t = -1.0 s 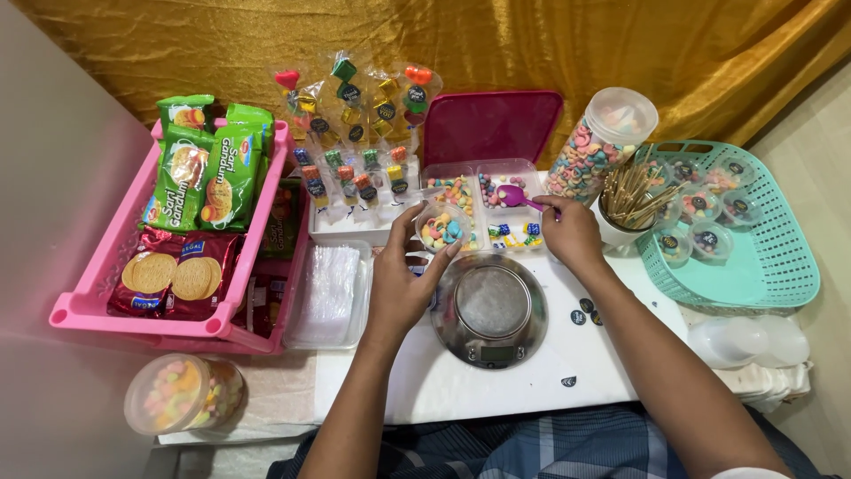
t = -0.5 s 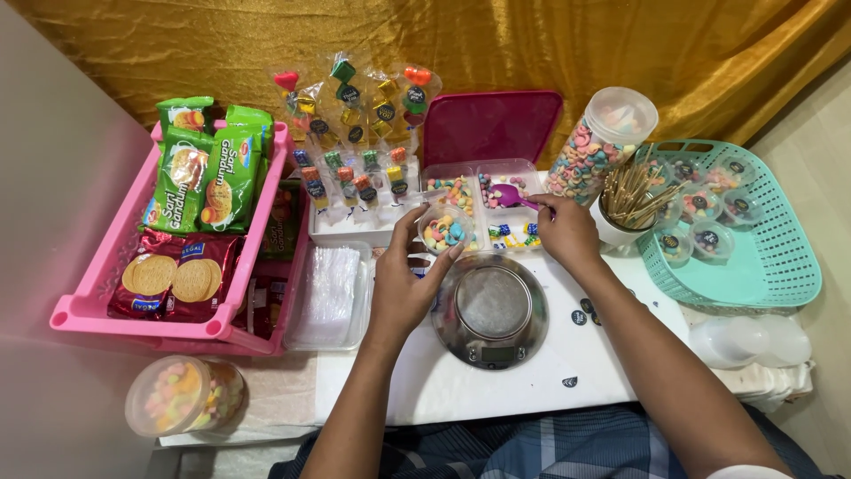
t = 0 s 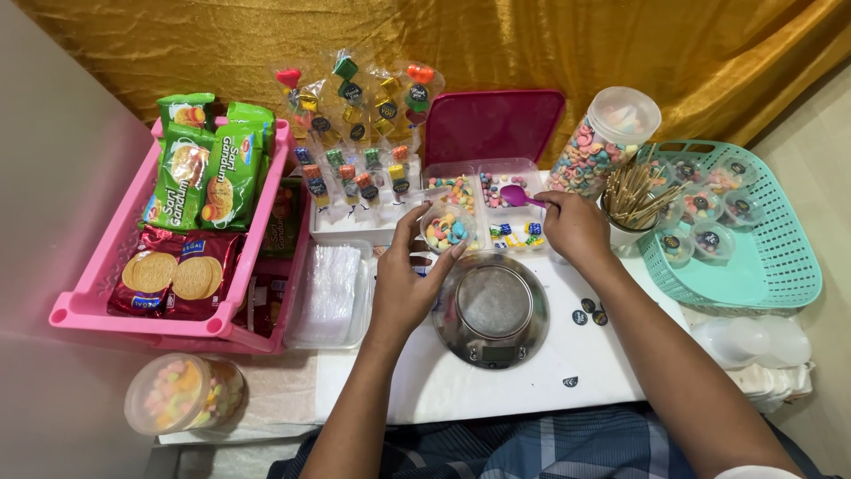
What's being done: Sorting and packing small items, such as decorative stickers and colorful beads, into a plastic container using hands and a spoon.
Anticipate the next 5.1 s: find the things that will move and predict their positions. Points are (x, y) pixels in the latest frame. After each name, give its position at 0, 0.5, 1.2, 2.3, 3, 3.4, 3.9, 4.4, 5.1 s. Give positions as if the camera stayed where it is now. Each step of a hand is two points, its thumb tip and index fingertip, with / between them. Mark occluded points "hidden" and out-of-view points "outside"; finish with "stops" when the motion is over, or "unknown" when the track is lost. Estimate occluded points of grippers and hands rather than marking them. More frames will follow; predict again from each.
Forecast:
purple plastic spoon: (521, 198) (515, 194) (519, 198) (495, 210) (500, 213) (522, 180) (519, 197) (512, 197) (512, 198)
right hand: (552, 208)/(532, 200) (543, 205)/(524, 201) (549, 211)/(534, 201) (520, 217)/(505, 211) (527, 222)/(512, 216) (555, 202)/(535, 190) (545, 206)/(535, 200) (536, 199)/(526, 199) (533, 186)/(532, 189)

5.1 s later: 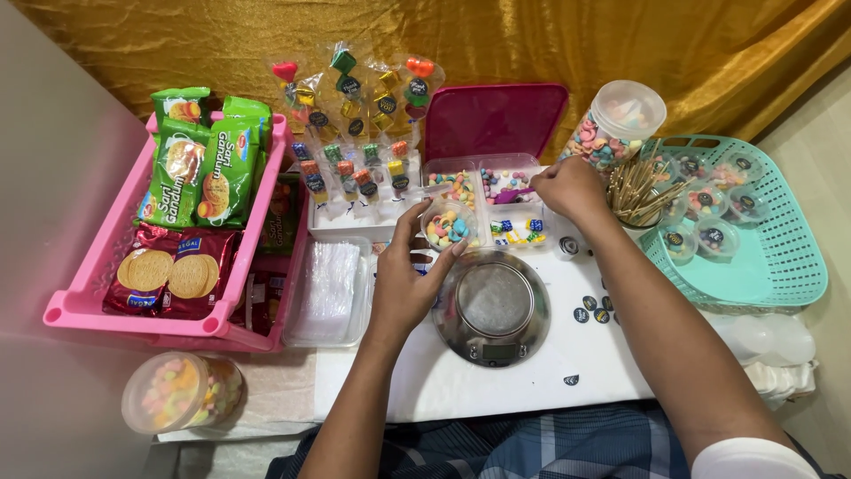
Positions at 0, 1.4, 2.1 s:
right hand: (535, 182)/(534, 185) (539, 200)/(528, 198) (555, 206)/(539, 201)

